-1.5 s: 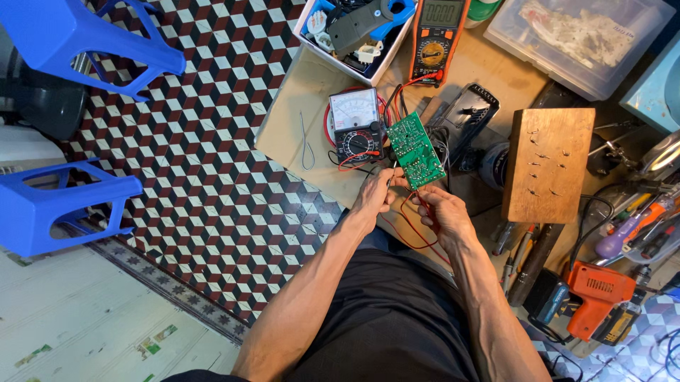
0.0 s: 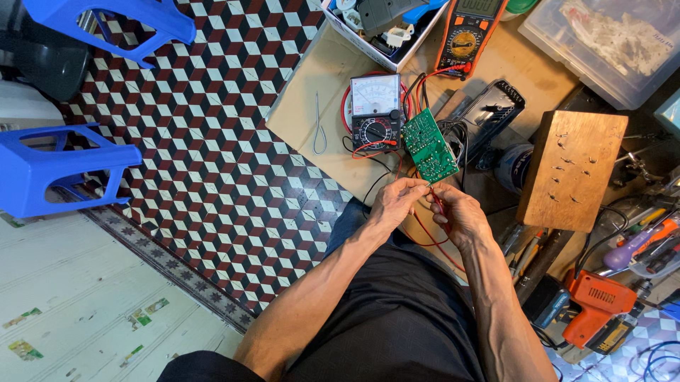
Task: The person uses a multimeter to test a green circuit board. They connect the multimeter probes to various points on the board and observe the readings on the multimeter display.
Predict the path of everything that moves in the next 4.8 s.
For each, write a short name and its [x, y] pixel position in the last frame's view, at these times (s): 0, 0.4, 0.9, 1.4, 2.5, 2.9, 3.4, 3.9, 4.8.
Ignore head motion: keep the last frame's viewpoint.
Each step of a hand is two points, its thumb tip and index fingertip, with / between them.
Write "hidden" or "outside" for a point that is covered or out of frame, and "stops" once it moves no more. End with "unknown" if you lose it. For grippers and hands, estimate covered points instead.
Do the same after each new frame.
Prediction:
red multimeter probe: [439, 205] [439, 205] [439, 205] [439, 206] [441, 206] [440, 204] [439, 204] [441, 218] [398, 188]
black multimeter probe: hidden hidden hidden hidden hidden hidden hidden [410, 197] [461, 225]
left hand: [423, 188]/[425, 187] [424, 189]/[424, 187] [424, 189]/[424, 187] [425, 188]/[425, 187] [424, 189]/[424, 188] [424, 189]/[426, 188] [422, 188]/[423, 185] [422, 195]/[423, 193] [403, 195]/[407, 188]
right hand: [439, 189]/[431, 188] [438, 191]/[430, 189] [438, 192]/[430, 190] [438, 191]/[431, 190] [439, 192]/[432, 191] [439, 190]/[429, 191] [442, 195]/[434, 191] [446, 198]/[440, 198] [478, 206]/[474, 203]

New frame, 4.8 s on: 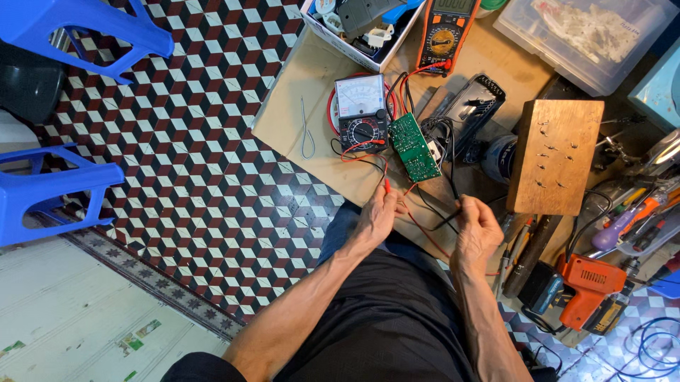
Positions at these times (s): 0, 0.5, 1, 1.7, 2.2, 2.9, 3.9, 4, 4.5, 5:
red multimeter probe: [387, 186] [394, 179] [392, 172] [387, 176] [389, 180] [402, 189] [410, 186] stops
black multimeter probe: [450, 218] [453, 217] [440, 197] [426, 192] [429, 193] [436, 190] [442, 193] stops
left hand: [392, 193]/[396, 185] [415, 173]/[416, 181] [409, 168]/[410, 173] [396, 152]/[400, 162] [401, 156]/[407, 166] [411, 170]/[413, 177] [425, 169]/[425, 172] stops
right hand: [466, 197]/[461, 195] [451, 208]/[446, 200] [441, 183]/[434, 170] [424, 171]/[415, 163] [426, 171]/[418, 169] [438, 179]/[425, 174] [443, 177]/[436, 174] [444, 178]/[435, 175] stops

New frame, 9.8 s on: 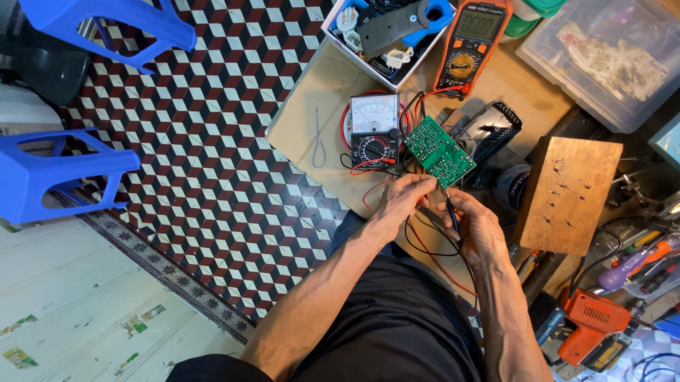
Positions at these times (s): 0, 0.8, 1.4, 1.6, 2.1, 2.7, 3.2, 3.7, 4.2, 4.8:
green circuit board: [439, 153] [441, 151] [440, 153] [439, 154] [436, 152] [433, 149] [434, 159] [439, 147] [439, 145] [456, 178]
red multimeter probe: [416, 204] [420, 203] [423, 200] [422, 201] [408, 201] [393, 174] [393, 166] [402, 147] [400, 150] [422, 161]
black multimeter probe: [452, 213] [452, 213] [465, 208] [465, 211] [464, 204] [489, 270] [462, 231] [477, 186] [476, 174] [486, 202]
left hand: [432, 182]/[432, 182] [436, 181]/[437, 181] [435, 182]/[437, 183] [434, 182]/[436, 182] [424, 178]/[424, 174] [417, 162]/[421, 154] [415, 171]/[423, 163] [412, 162]/[420, 157] [418, 164]/[421, 147] [431, 171]/[429, 176]
right hand: [456, 199]/[446, 191] [456, 198]/[447, 191] [466, 194]/[459, 188] [459, 187]/[454, 187] [455, 176]/[447, 176] [507, 269]/[498, 246] [471, 234]/[487, 220] [473, 182]/[478, 170] [470, 166]/[463, 158] [483, 196]/[483, 186]

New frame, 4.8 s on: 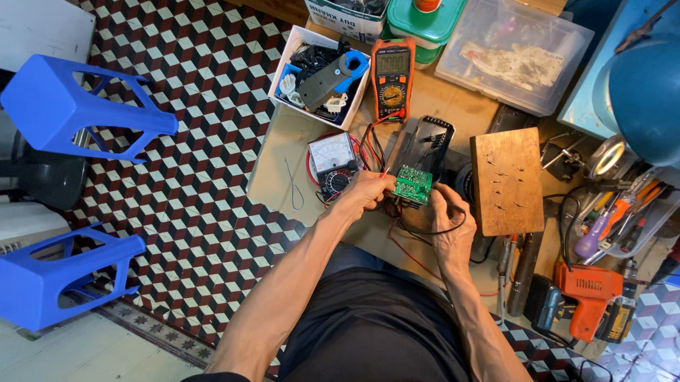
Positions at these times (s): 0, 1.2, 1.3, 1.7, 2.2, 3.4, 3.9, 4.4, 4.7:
green circuit board: [413, 185] [412, 184] [413, 186] [414, 187] [414, 186] [421, 170] [416, 171] [410, 175] [408, 174]
red multimeter probe: [382, 177] [373, 205] [375, 206] [378, 207] [379, 208] [392, 167] [383, 185] [375, 196] [382, 205]
black multimeter probe: [442, 199] [428, 214] [429, 216] [431, 219] [429, 218] [448, 176] [435, 194] [420, 212] [422, 209]
left hand: [393, 184]/[392, 189] [395, 205]/[394, 186] [396, 209]/[394, 190] [401, 208]/[400, 190] [401, 209]/[402, 192] [417, 165]/[414, 155] [404, 184]/[402, 170] [394, 192]/[394, 178] [379, 192]/[386, 184]
right hand: [436, 194]/[436, 186] [417, 213]/[419, 203] [417, 217]/[421, 204] [420, 219]/[424, 207] [417, 219]/[422, 209] [438, 174]/[441, 167] [423, 194]/[424, 183] [407, 205]/[412, 195] [411, 200]/[416, 192]

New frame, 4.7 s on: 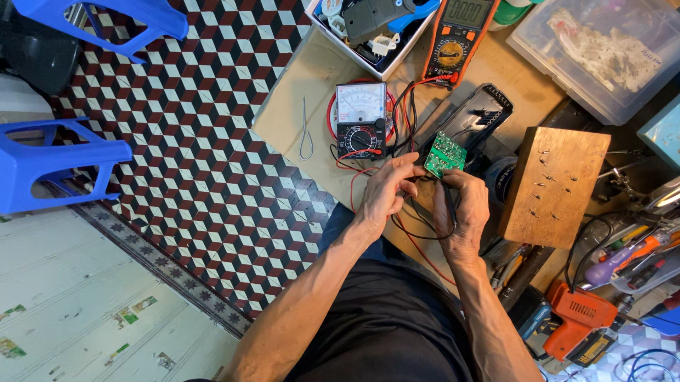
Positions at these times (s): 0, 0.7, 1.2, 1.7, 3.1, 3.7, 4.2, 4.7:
red multimeter probe: [402, 183] [399, 181] [399, 181] [396, 189] [400, 200] stops
black multimeter probe: [448, 199] [450, 194] [450, 196] [445, 211] [453, 214] [455, 214] [458, 213] [462, 212]
left hand: [404, 168]/[412, 160] [420, 175]/[422, 168] [420, 173]/[422, 169] [411, 183]/[412, 180] [418, 198]/[415, 192] [420, 197]/[418, 191] [421, 196]/[419, 189] [423, 193]/[422, 187]
right hand: [439, 186]/[448, 179] [441, 179]/[452, 175] [440, 182]/[453, 177] [434, 202]/[445, 192] [437, 210]/[447, 200] [438, 208]/[450, 199] [442, 208]/[450, 199] [449, 205]/[455, 198]

